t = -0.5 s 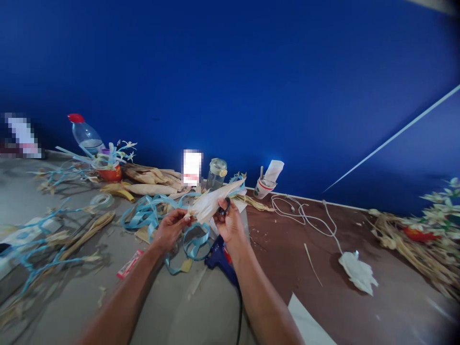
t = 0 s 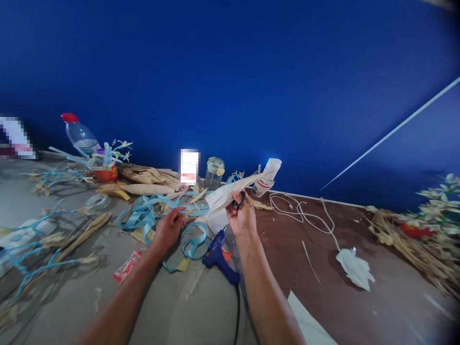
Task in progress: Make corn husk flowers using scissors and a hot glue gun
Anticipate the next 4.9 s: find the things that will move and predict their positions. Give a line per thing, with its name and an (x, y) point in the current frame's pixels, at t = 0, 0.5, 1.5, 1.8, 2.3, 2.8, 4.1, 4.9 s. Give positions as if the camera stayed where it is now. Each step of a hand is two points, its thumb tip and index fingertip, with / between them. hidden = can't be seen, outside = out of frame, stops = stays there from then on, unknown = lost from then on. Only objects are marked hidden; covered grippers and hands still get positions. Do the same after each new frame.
pale corn husk: (226, 194) (227, 194) (223, 196) (225, 196) (227, 195) (229, 194) (222, 199) (220, 201)
left hand: (186, 217)/(187, 210) (186, 219)/(186, 209) (183, 213)/(186, 213) (185, 213)/(186, 214) (183, 212)/(183, 221) (188, 214)/(189, 218) (181, 212)/(183, 211) (179, 211)/(177, 209)

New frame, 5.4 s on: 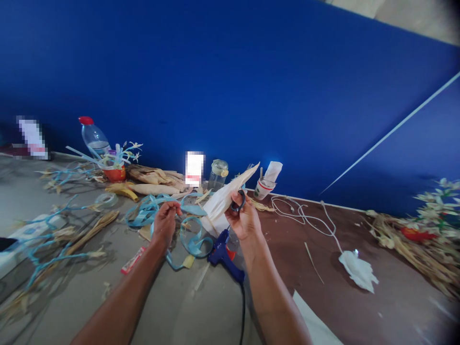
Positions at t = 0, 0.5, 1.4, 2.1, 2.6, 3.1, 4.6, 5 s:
pale corn husk: (225, 197) (225, 197) (198, 198) (201, 197) (197, 192) (195, 193) (180, 197) (178, 198)
black-handled scissors: (238, 202) (237, 203) (208, 203) (211, 202) (207, 202) (208, 199) (211, 200) (218, 223)
right hand: (232, 193)/(236, 193) (231, 194)/(235, 193) (201, 198)/(205, 194) (203, 196)/(207, 191) (199, 199)/(204, 191) (202, 196)/(207, 189) (205, 212)/(204, 204) (215, 236)/(212, 227)

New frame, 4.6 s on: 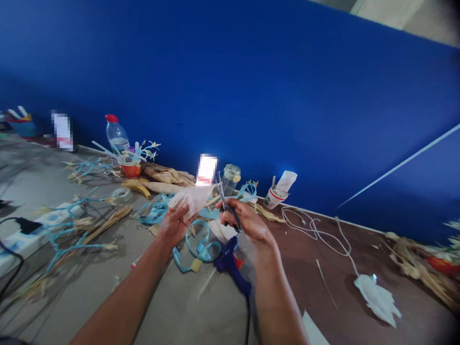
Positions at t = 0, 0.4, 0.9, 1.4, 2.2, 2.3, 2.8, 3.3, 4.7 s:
black-handled scissors: (225, 204) (229, 229) (220, 227) (217, 224) (209, 223) stops
right hand: (219, 216)/(217, 207) (226, 242)/(223, 232) (213, 237)/(210, 229) (212, 234)/(210, 226) (205, 236)/(202, 227) (205, 235)/(203, 227) (205, 233)/(204, 227) stops

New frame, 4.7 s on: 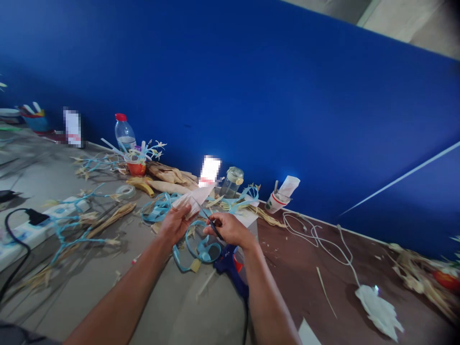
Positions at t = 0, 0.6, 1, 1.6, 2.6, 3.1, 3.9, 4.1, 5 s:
pale corn husk: (195, 199) (198, 200) (198, 197) (197, 197) (191, 209) (186, 201) (191, 223) (191, 215) (193, 213)
black-handled scissors: (212, 223) (212, 222) (213, 222) (210, 222) (208, 220) (212, 223) (216, 227) (216, 226) (218, 209)
left hand: (192, 205)/(190, 198) (197, 207)/(195, 199) (196, 207)/(194, 199) (189, 200)/(189, 200) (194, 203)/(194, 205) (193, 205)/(191, 206) (197, 216)/(196, 227) (197, 217)/(195, 226) (197, 207)/(196, 209)
right hand: (204, 232)/(208, 230) (202, 231)/(206, 228) (203, 229)/(209, 229) (201, 232)/(205, 229) (200, 228)/(204, 227) (212, 227)/(208, 231) (225, 237)/(211, 237) (224, 237)/(210, 236) (213, 212)/(212, 212)

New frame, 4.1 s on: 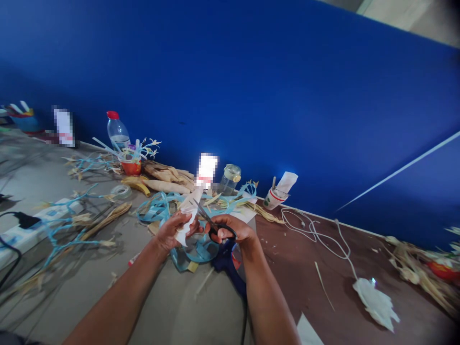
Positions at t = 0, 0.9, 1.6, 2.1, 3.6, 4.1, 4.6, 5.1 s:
pale corn husk: (188, 215) (189, 212) (194, 208) (202, 214) (189, 207) (196, 209) stops
black-handled scissors: (213, 225) (215, 208) (215, 204) (223, 204) (207, 209) (212, 206) (218, 204) (210, 209)
left hand: (193, 216)/(191, 225) (193, 206)/(193, 208) (196, 205)/(194, 201) (196, 213)/(201, 208) (203, 209)/(201, 205) (208, 214)/(208, 209) (204, 212)/(201, 206) (206, 213)/(204, 204)
right hand: (220, 236)/(208, 234) (210, 210)/(209, 211) (204, 210)/(209, 200) (212, 208)/(217, 198) (201, 215)/(205, 201) (205, 212)/(209, 201) (208, 209)/(213, 200) (202, 215)/(207, 203)

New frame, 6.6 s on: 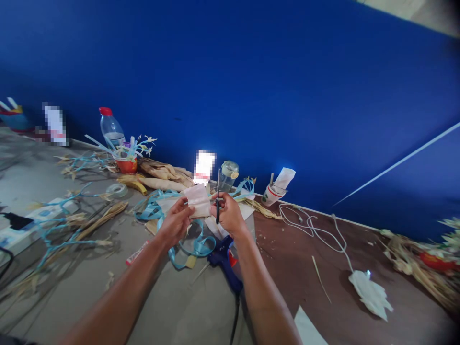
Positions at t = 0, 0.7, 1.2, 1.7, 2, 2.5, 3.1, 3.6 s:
pale corn husk: (198, 201) (189, 203) (183, 200) (180, 191) (175, 189) (180, 193) (173, 195) (173, 195)
black-handled scissors: (218, 201) (209, 205) (215, 229) (206, 223) (203, 224) (203, 221) (196, 219) (193, 218)
left hand: (197, 206)/(195, 198) (190, 202)/(188, 205) (187, 200)/(184, 201) (184, 198)/(180, 204) (184, 198)/(180, 204) (186, 201)/(184, 204) stops
right hand: (210, 209)/(213, 199) (197, 212)/(201, 202) (209, 240)/(209, 236) (198, 235)/(202, 233) (195, 235)/(199, 233) (194, 229)/(200, 229) (186, 227)/(191, 223) (183, 223)/(188, 219)

